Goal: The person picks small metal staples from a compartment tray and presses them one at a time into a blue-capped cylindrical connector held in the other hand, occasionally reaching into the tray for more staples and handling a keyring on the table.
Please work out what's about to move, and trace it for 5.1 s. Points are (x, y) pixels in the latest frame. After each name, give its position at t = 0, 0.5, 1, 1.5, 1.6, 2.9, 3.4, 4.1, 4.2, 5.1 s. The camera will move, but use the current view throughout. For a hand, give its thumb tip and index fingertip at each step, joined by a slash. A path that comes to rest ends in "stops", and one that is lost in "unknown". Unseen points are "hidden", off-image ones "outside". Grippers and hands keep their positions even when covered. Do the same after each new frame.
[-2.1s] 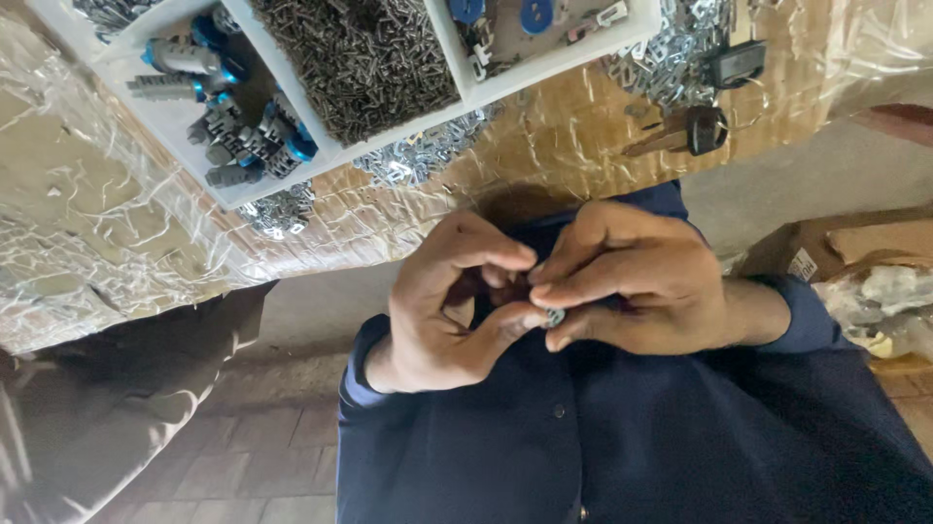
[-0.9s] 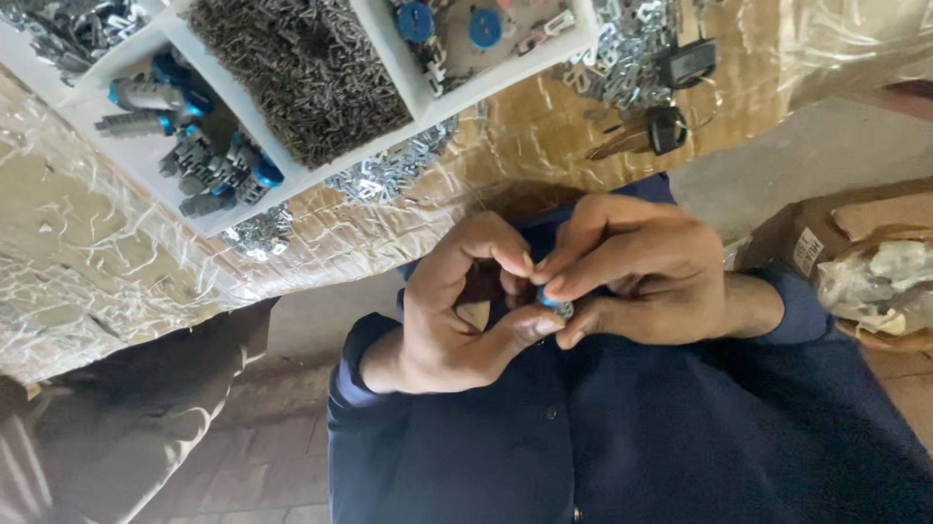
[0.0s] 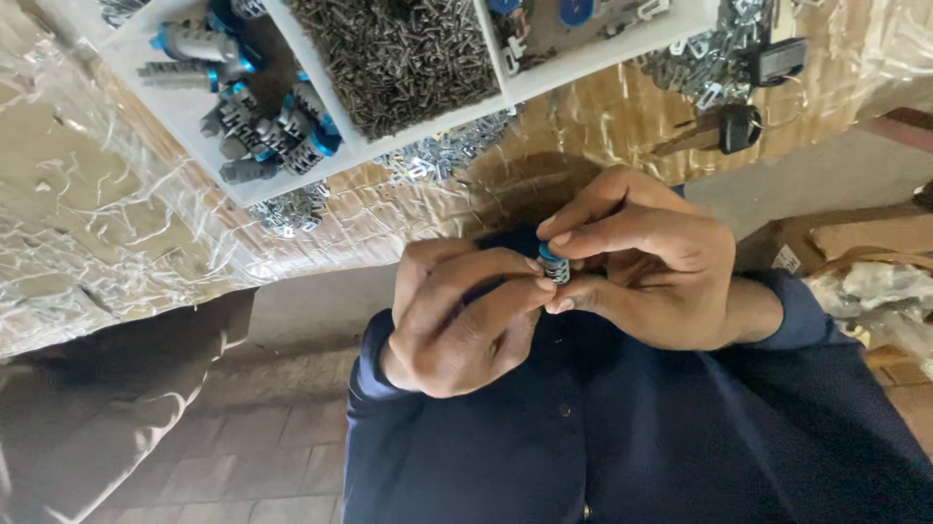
blue-capped grey lock cylinder: (555, 263) (510, 273) (525, 285) (531, 297) (532, 302) (533, 281) (510, 311) (545, 278) (540, 285) (529, 277)
left hand: (537, 278)/(533, 285) (500, 282)/(481, 286) (439, 218)/(372, 183) (434, 226)/(373, 186) (426, 230)/(368, 198) (525, 307)/(505, 299) (508, 331)/(491, 315) (472, 246)/(403, 207) (450, 235)/(390, 195) (510, 289)/(495, 295)
right hand: (567, 289)/(565, 242) (519, 308)/(516, 258) (538, 310)/(522, 267) (543, 325)/(530, 284) (542, 326)/(528, 282) (547, 301)/(532, 250) (537, 339)/(506, 289) (559, 310)/(537, 253) (554, 312)/(532, 255) (539, 312)/(535, 258)

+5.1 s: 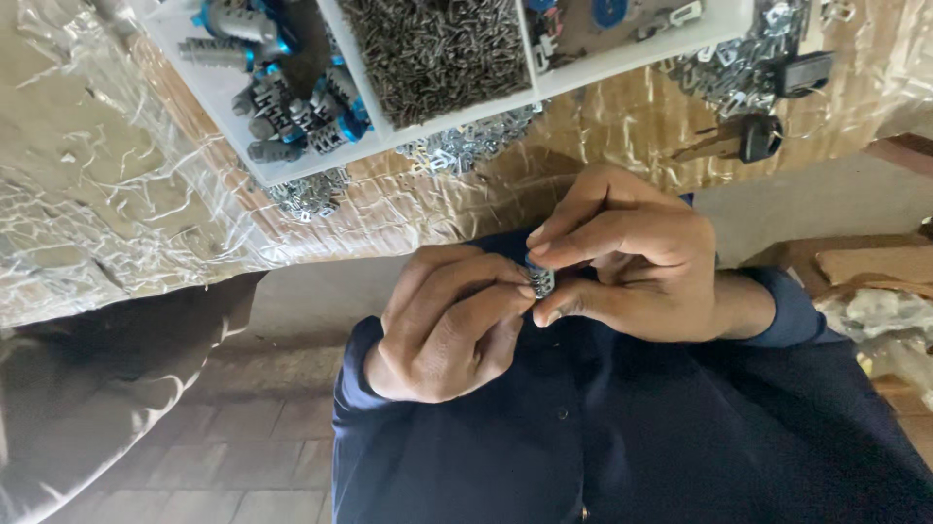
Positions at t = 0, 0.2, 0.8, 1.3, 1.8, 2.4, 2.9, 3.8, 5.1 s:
blue-capped grey lock cylinder: (539, 277) (565, 268) (593, 302) (850, 194) (567, 304) hidden hidden hidden hidden
black-headed keys on a ring: (773, 112) (773, 112) (773, 112) (730, 159) (480, 339) (632, 191) outside hidden hidden
blue-capped grey lock cylinder: hidden hidden hidden hidden hidden hidden (357, 128) outside (499, 59)
left hand: (520, 288)/(505, 292) (509, 285)/(507, 287) (575, 320)/(562, 256) (651, 213)/(655, 179) (496, 328)/(490, 319) (411, 181)/(331, 119) (369, 194)/(355, 162) (454, 52)/(433, 22) (502, 87)/(446, 57)
right hand: (547, 313)/(547, 258) (566, 307)/(572, 251) (619, 329)/(595, 282) (831, 200)/(871, 171) (584, 292)/(578, 274) (597, 256)/(595, 132) (468, 58)/(460, 16) outside (527, 95)/(504, 27)

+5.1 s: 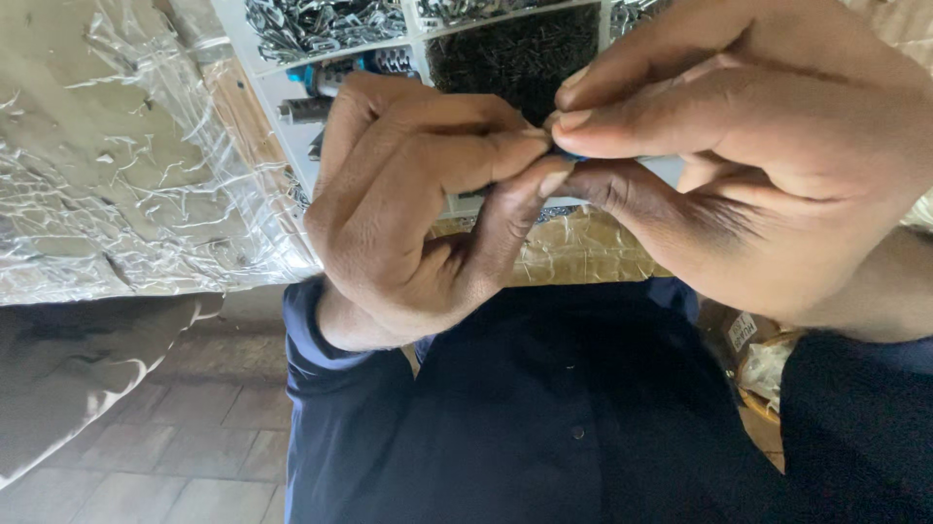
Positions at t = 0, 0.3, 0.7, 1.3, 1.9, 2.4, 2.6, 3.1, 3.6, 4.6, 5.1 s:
blue-capped grey lock cylinder: (566, 150) (569, 150) (571, 148) (577, 151) (608, 85) (602, 96) (595, 102) (594, 104) (590, 109) (598, 93) (594, 112)
left hand: (568, 179)/(524, 148) (559, 171)/(526, 140) (534, 173)/(514, 151) (536, 169)/(500, 159) (541, 110)/(520, 94) (539, 122)/(520, 102) (540, 111)/(528, 78) (535, 116)/(520, 96) (545, 146)/(521, 126) (547, 115)/(520, 97) (539, 121)/(520, 97)
right hand: (584, 182)/(578, 128) (579, 184)/(572, 122) (589, 181)/(597, 113) (591, 187)/(600, 122) (616, 156)/(628, 48) (618, 157)/(630, 66) (602, 156)/(617, 58) (609, 156)/(616, 56) (616, 164)/(620, 75) (614, 152)/(617, 63) (601, 166)/(611, 87)

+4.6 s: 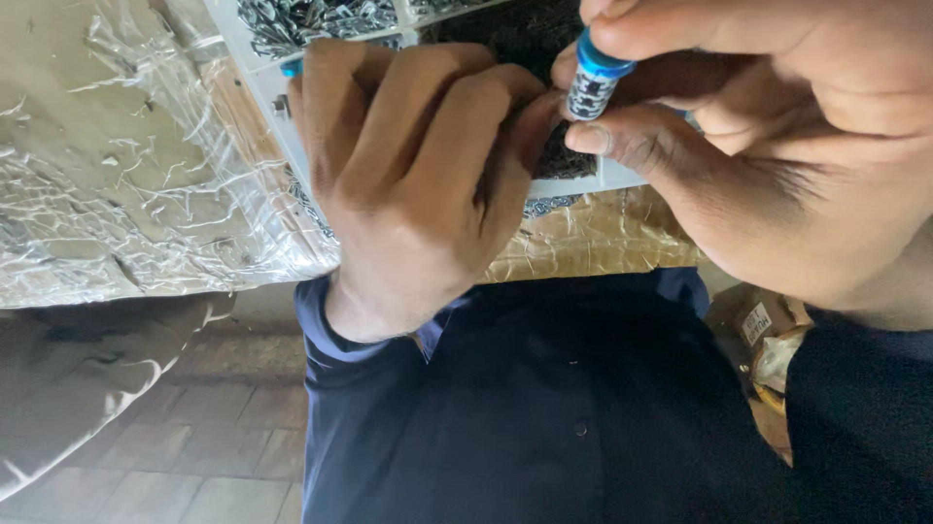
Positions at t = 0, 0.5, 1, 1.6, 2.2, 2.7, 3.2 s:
blue-capped grey lock cylinder: (595, 79) (591, 98) (581, 119) (555, 128) (587, 73) (586, 119) (594, 72)
left hand: (544, 103)/(516, 85) (536, 110)/(515, 85) (552, 161)/(525, 131) (544, 155)/(515, 137) (539, 94)/(514, 74) (559, 160)/(532, 122) (548, 115)/(517, 92)
right hand: (614, 139)/(613, 46) (600, 153)/(607, 71) (596, 166)/(610, 91) (576, 163)/(559, 125) (605, 128)/(614, 32) (598, 162)/(623, 88) (594, 128)/(621, 29)

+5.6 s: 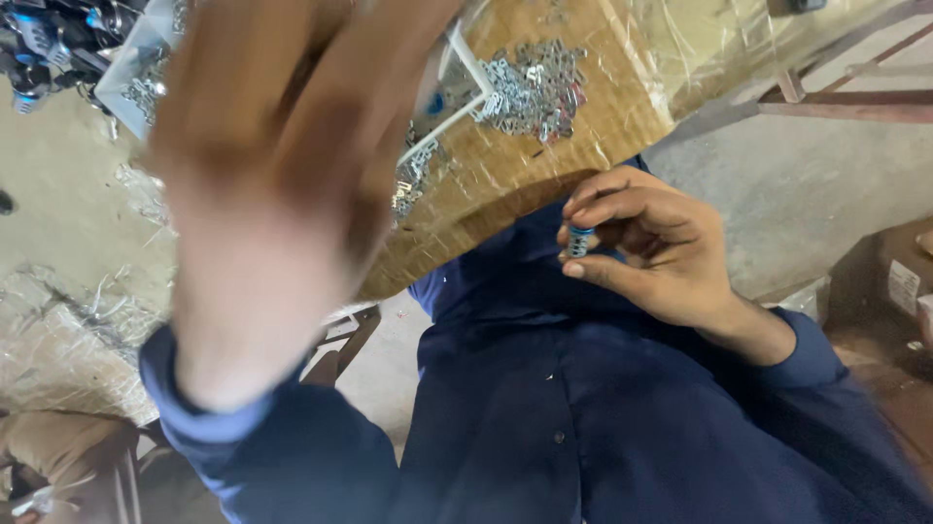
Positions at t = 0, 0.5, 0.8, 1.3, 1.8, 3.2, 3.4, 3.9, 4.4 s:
blue-capped grey lock cylinder: (580, 239) (783, 149) (669, 105) (666, 210) (599, 272) (492, 365) (489, 350) (515, 362) (497, 318)
left hand: (429, 71)/(389, 57) (587, 173)/(579, 149) (496, 242)/(498, 236) (556, 172)/(490, 125) (529, 241)/(523, 234) (485, 370)/(459, 349) (492, 374)/(468, 355) (506, 385)/(474, 352) (430, 306)/(393, 294)
right hand: (577, 266)/(580, 224) (714, 177)/(811, 83) (647, 143)/(687, 72) (667, 245)/(679, 184) (606, 300)/(599, 250) (511, 387)/(481, 349) (512, 368)/(480, 333) (533, 382)/(499, 351) (519, 341)/(484, 299)

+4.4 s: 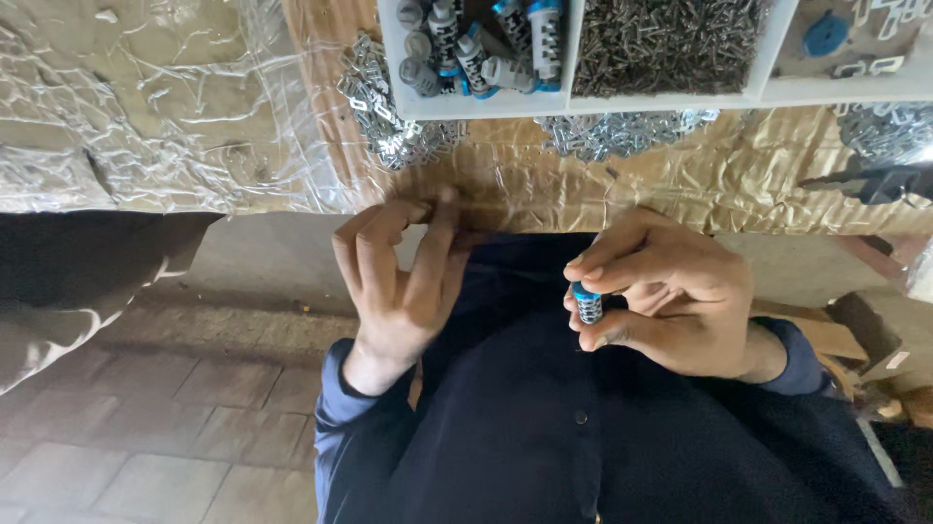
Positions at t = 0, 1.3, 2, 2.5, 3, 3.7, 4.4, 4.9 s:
blue-capped grey lock cylinder: (588, 301) (644, 290) (655, 311) (658, 288) (642, 284) (742, 320) (634, 291) (597, 279)
left hand: (471, 235)/(444, 203) (579, 229)/(581, 180) (552, 241)/(571, 216) (578, 280)/(578, 283) (636, 293)/(660, 285) (743, 196)/(777, 131) (593, 305)/(594, 307) (583, 299)/(580, 299)
right hand: (592, 333)/(593, 279) (640, 319)/(654, 272) (649, 328)/(668, 288) (655, 312)/(671, 264) (640, 316)/(651, 263) (723, 338)/(754, 296) (630, 321)/(650, 270) (594, 308)/(606, 263)

